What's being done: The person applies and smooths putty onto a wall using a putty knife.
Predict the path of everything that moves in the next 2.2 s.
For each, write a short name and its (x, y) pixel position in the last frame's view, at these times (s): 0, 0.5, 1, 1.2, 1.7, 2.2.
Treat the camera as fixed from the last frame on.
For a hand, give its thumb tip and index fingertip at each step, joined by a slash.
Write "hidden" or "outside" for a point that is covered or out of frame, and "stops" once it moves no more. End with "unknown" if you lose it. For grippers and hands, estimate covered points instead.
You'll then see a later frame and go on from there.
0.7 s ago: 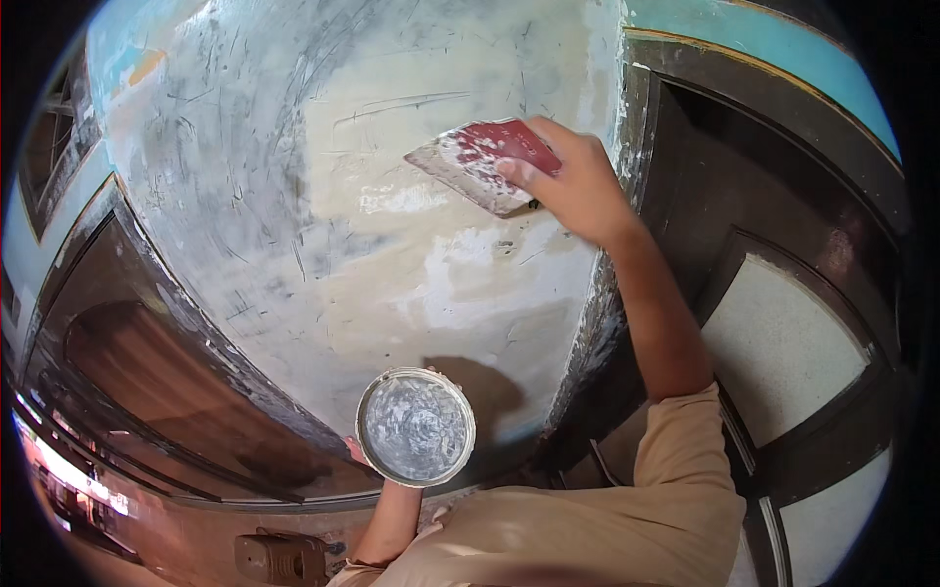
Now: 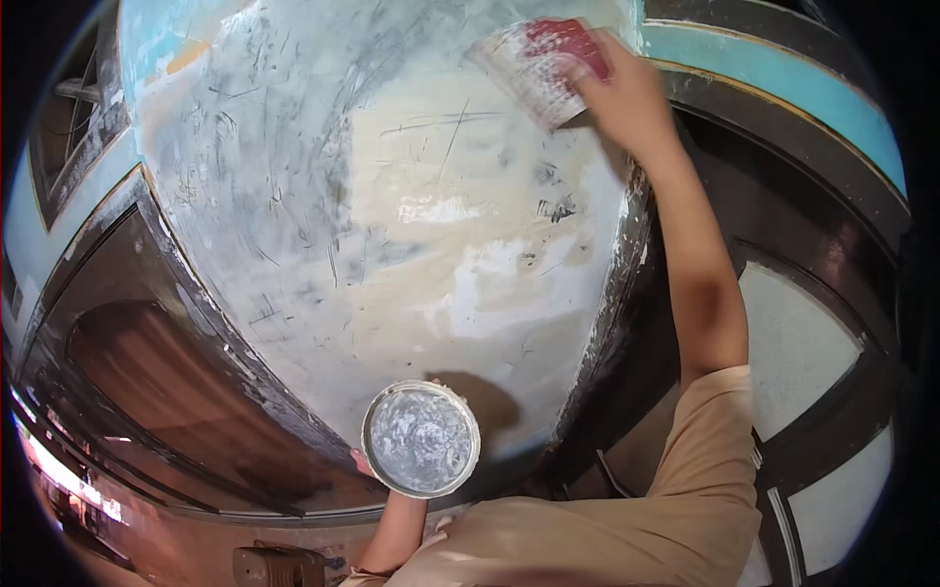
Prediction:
red putty knife: (540, 66) (438, 264) (543, 297) (559, 236) (568, 290) (585, 275)
round putty container lid: (420, 439) (399, 440) (381, 433) (400, 421) (420, 413) (440, 408)
left hand: (344, 454)/(403, 388) (327, 449)/(390, 388) (313, 444)/(367, 383) (329, 431)/(384, 370) (354, 420)/(407, 363) (373, 419)/(419, 361)
right hand: (565, 65)/(573, 36) (473, 282)/(458, 270) (557, 314)/(548, 301) (571, 280)/(559, 258) (577, 300)/(581, 286) (596, 279)/(599, 266)

